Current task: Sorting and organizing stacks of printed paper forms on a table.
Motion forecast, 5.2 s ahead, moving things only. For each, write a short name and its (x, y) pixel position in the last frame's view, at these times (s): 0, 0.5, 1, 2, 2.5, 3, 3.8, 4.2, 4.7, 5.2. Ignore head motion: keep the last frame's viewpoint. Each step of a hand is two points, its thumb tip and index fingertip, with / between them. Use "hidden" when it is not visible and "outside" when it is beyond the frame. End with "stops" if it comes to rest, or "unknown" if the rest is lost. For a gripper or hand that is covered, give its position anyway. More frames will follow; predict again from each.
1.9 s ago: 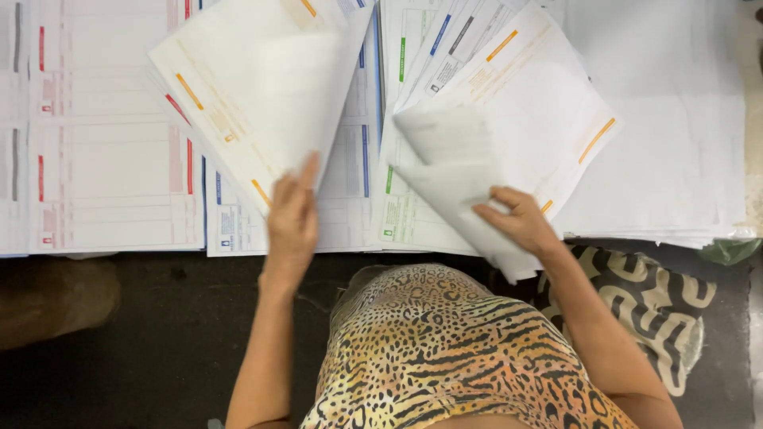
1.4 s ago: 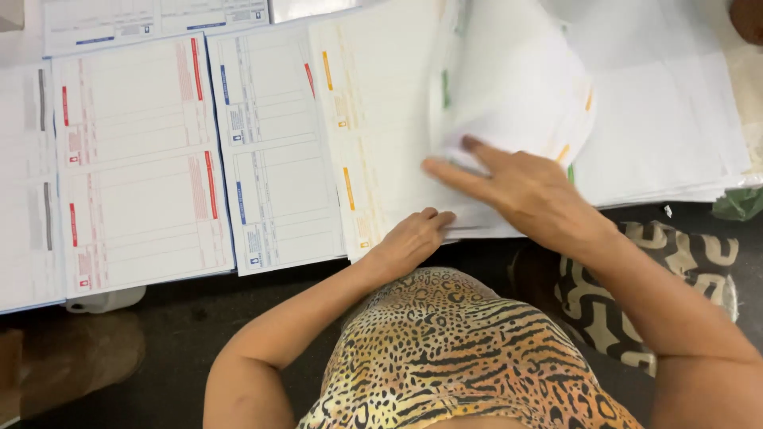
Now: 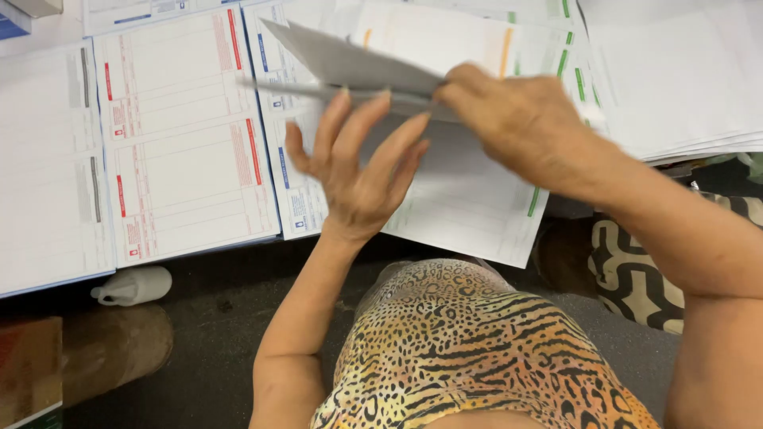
fanned bunch of printed forms: (381, 72) (440, 61) (491, 51) (448, 37) (450, 39) (625, 84) (594, 135) hidden hidden hidden
left hand: (418, 138)/(415, 128) (481, 142)/(467, 95) (287, 61)/(253, 28) (295, 124)/(227, 87) (291, 83)/(218, 59) (453, 203)/(443, 166) (327, 253)/(325, 236) (230, 367)/(221, 352) outside outside

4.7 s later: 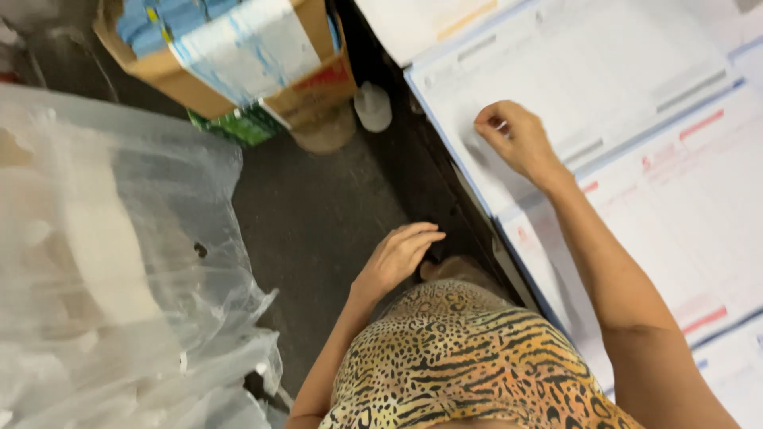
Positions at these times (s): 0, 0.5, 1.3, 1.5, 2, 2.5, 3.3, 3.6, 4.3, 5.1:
set of forms with orange top sheet: (429, 18) outside (403, 8) outside (411, 53) (469, 119) (506, 108) (558, 177) (637, 352) (698, 425)
blank white sheet: hidden hidden hidden (308, 5) outside outside outside outside (534, 140) (587, 168)
left hand: (428, 245)/(439, 234) (381, 209)/(396, 198) (326, 106)/(335, 100) (324, 92)/(340, 67) (320, 79)/(331, 77) (318, 63)/(322, 61) outside (389, 14)/(394, 3) (478, 195)/(477, 190) (529, 229)/(542, 226)
right hand: (479, 127)/(482, 121) (351, 81)/(355, 80) (345, 67)/(362, 81) (390, 38)/(402, 8) (379, 177)/(381, 154) (397, 218)/(408, 207) (518, 212)/(525, 199) (462, 253)/(473, 241) (518, 359)/(525, 360) outside

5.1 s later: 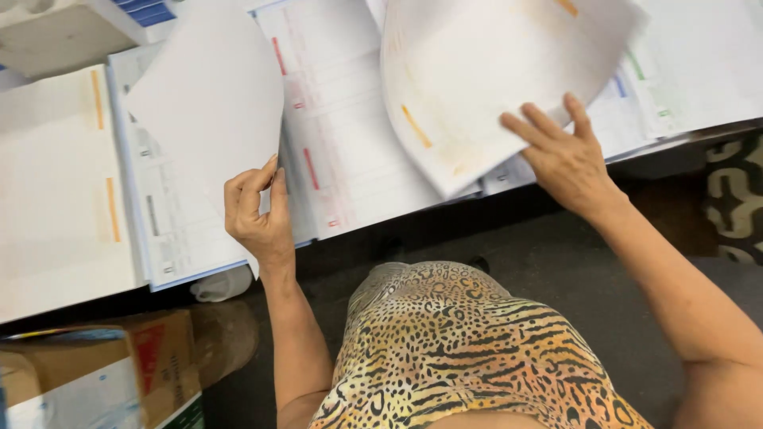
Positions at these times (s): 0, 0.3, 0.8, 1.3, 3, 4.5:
set of forms with orange top sheet: (501, 72) (527, 49) (568, 25) outside hidden hidden
blank white sheet: (215, 113) (303, 86) (345, 62) (348, 74) (399, 79) (366, 145)
left hand: (280, 172)/(273, 162) (366, 141)/(365, 130) (419, 109)/(418, 102) (425, 120)/(428, 108) (508, 104)/(507, 86) (746, 46)/(753, 27)
right hand: (529, 148)/(531, 156) (547, 163)/(555, 150) (560, 138)/(582, 124) outside unknown

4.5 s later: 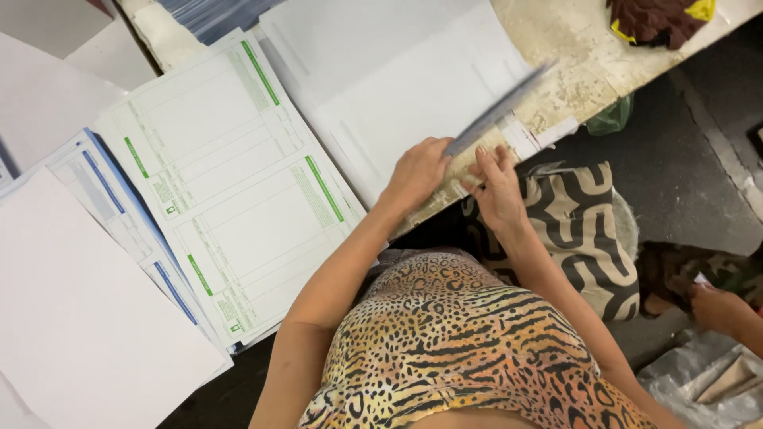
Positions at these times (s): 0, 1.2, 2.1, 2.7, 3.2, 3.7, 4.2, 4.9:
thick stack of face-down forms: (399, 95) (529, 149) (228, 216) (205, 225) (33, 327) (18, 272) (151, 229) (162, 261)
left hand: (449, 156)/(452, 139) (459, 142)/(442, 121) (102, 242)/(139, 219) (150, 253)/(155, 241) (62, 345)/(8, 328) (18, 313)/outside (74, 230)/(68, 214) (162, 248)/(122, 201)
right hand: (483, 155)/(500, 139) (676, 173)/(686, 148) (371, 130)/(368, 107) (382, 127)/(393, 127) (369, 130)/(372, 90) (355, 112)/(362, 73) (321, 108)/(333, 81) (309, 214)/(284, 145)

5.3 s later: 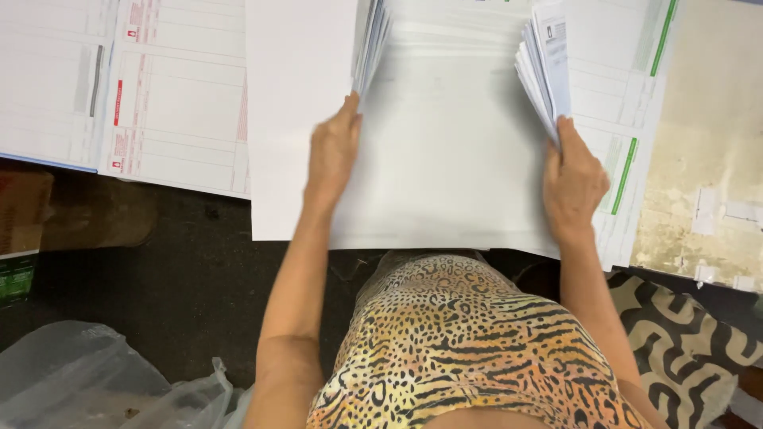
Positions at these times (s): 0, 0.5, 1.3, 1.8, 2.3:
thick stack of face-down forms: (453, 125) (506, 79) (489, 110) (491, 95) (478, 84)
left hand: (361, 117)/(353, 96) (284, 107)/(284, 112) (297, 100)/(264, 73) (284, 96)/(266, 75) (325, 48)/(334, 23)
right hand: (566, 137)/(578, 117) (751, 147)/(740, 134) (693, 122)/(743, 80) (723, 128)/(733, 115) (616, 99)/(622, 88)

